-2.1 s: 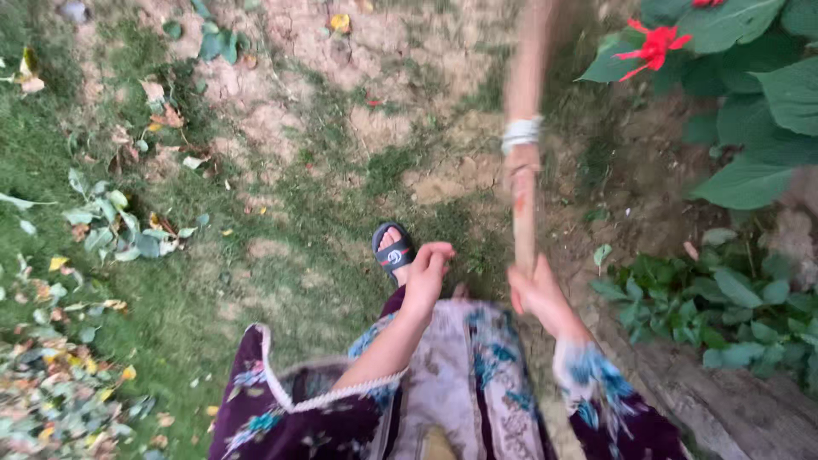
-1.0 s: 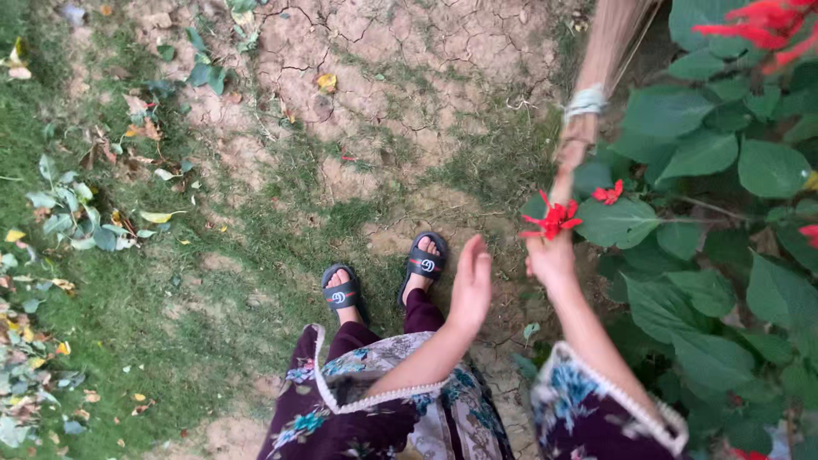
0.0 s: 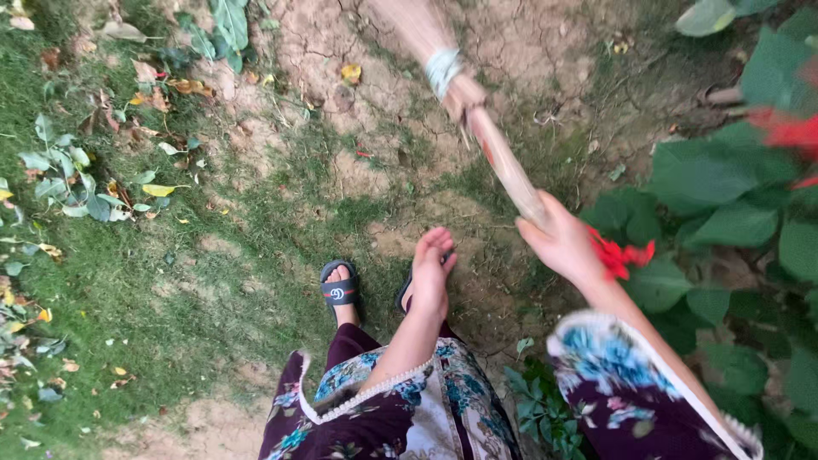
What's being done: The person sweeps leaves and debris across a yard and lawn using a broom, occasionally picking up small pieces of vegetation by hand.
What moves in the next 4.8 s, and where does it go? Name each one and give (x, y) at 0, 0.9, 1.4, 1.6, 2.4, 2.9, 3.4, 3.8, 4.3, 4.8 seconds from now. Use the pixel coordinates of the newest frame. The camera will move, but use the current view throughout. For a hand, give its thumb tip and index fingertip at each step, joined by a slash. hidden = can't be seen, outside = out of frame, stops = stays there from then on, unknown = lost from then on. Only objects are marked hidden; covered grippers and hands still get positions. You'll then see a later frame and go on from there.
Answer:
straw broom with wooden handle: (442, 70) outside outside outside (540, 41) (229, 67) (405, 118) (633, 59) (323, 93) (160, 44)
left hand: (437, 244)/(440, 228) (478, 124)/(488, 126) (394, 58)/(401, 67) (445, 103)/(445, 106) (521, 216)/(499, 206) (375, 189)/(383, 195) (444, 266)/(442, 258) (541, 203)/(526, 206) (470, 193)/(452, 186) (299, 139)/(304, 142)
right hand: (517, 223)/(528, 192) (444, 184)/(463, 145) (407, 94)/(408, 32) (435, 157)/(465, 108) (484, 243)/(511, 217) (362, 235)/(368, 195) (417, 301)/(435, 277) (562, 247)/(560, 256) (477, 254)/(487, 210) (285, 177)/(289, 153)

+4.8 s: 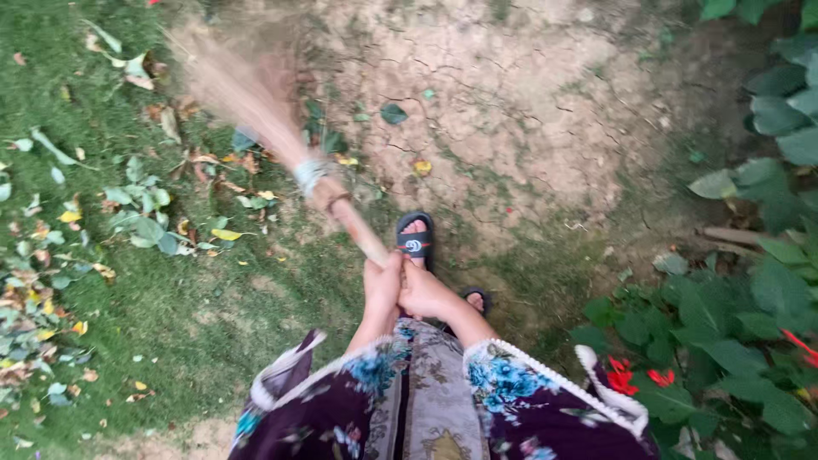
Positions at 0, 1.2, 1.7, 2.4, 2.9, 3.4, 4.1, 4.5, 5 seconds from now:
straw broom with wooden handle: (311, 174) outside outside outside outside outside outside outside outside
left hand: (404, 258)/(406, 258) (413, 37)/(409, 59) outside outside outside outside outside outside outside
right hand: (394, 290)/(393, 264) (403, 87)/(402, 85) outside outside outside outside outside outside outside

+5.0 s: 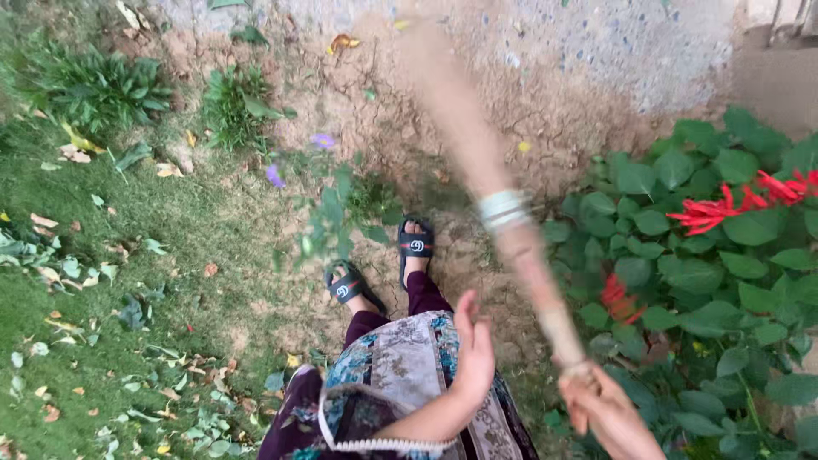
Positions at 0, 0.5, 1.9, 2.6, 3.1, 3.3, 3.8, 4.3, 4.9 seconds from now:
straw broom with wooden handle: (504, 211) (464, 223) (199, 192) (144, 122) (97, 5) outside outside outside (108, 264)
left hand: (480, 321)/(467, 291) (465, 291)/(461, 269) (294, 262)/(293, 245) (238, 265)/(244, 251) (153, 267)/(158, 251) (149, 248)/(155, 234) (125, 174)/(143, 161) (61, 185)/(91, 169) (177, 277)/(186, 275)
right hand: (556, 386)/(555, 372) (534, 382)/(534, 371) (337, 235)/(341, 232) (242, 223)/(242, 218) (248, 133)/(258, 128) (253, 59)/(259, 65) (71, 97)/(103, 81) (110, 163)/(117, 162) (213, 304)/(222, 281)

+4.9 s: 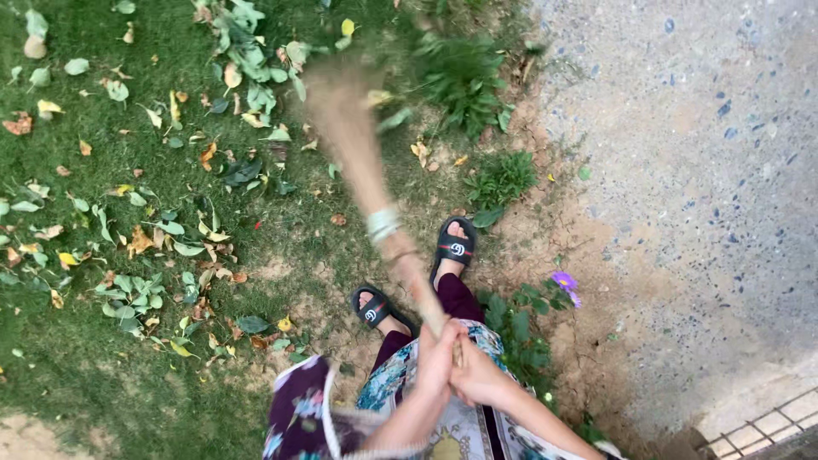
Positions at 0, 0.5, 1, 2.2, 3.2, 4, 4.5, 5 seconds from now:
straw broom with wooden handle: (383, 224) (357, 295) (394, 328) (452, 271) (459, 197) (585, 176) (593, 78) (389, 131)
left hand: (457, 324)/(452, 320) (401, 415)/(401, 410) (443, 448)/(442, 439) (470, 360)/(467, 353) (568, 328)/(570, 321) (590, 294)/(580, 281) (656, 220)/(646, 219) (563, 187)/(563, 186)
right hand: (448, 359)/(450, 336) (405, 428)/(406, 409) outside/(453, 439) (443, 371)/(444, 378) (550, 364)/(557, 339) (554, 321)/(555, 319) (618, 261)/(626, 238) (573, 232)/(558, 191)

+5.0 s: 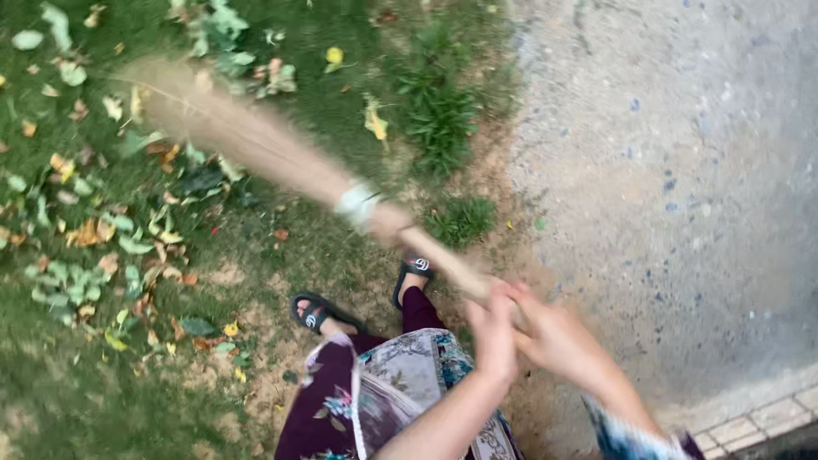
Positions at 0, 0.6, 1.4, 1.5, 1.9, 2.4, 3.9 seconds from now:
straw broom with wooden handle: (358, 203) (243, 222) (316, 240) (328, 234) (169, 217) (73, 161) outside
left hand: (505, 288)/(506, 284) (380, 284)/(380, 281) (358, 360)/(360, 344) (354, 333)/(359, 327) (274, 305)/(284, 300) (221, 219)/(223, 219) outside
right hand: (506, 331)/(501, 287) (392, 316)/(395, 281) (332, 391)/(337, 381) (314, 361)/(315, 357) (253, 351)/(254, 337) (211, 262)/(221, 240) outside

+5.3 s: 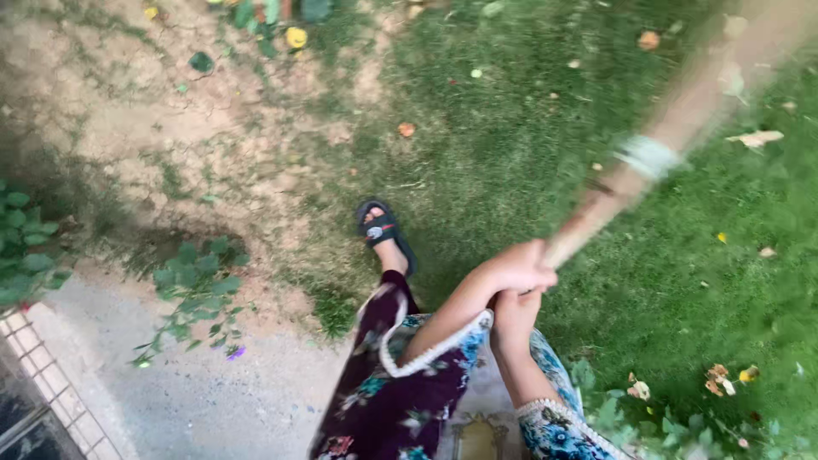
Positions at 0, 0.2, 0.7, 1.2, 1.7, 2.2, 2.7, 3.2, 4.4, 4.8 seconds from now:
straw broom with wooden handle: (648, 156) (536, 115) (373, 124) (119, 126) (284, 43) (428, 23) (374, 56) (334, 69) (412, 62) (355, 51)
left hand: (545, 274)/(543, 263) (445, 269)/(442, 250) (356, 259)/(358, 255) (201, 204)/(207, 200) (246, 199)/(249, 179) (368, 169)/(377, 147) (373, 194)/(369, 186) (368, 182)/(357, 152) (346, 187)/(340, 169) (349, 178)/(334, 173)
right hand: (507, 279)/(508, 270) (407, 281)/(412, 262) (322, 278)/(329, 276) (196, 234)/(207, 225) (222, 226)/(240, 211) (324, 173)/(340, 168) (342, 213)/(350, 208) (339, 200)/(339, 205) (304, 190)/(305, 194) (322, 187)/(319, 196)

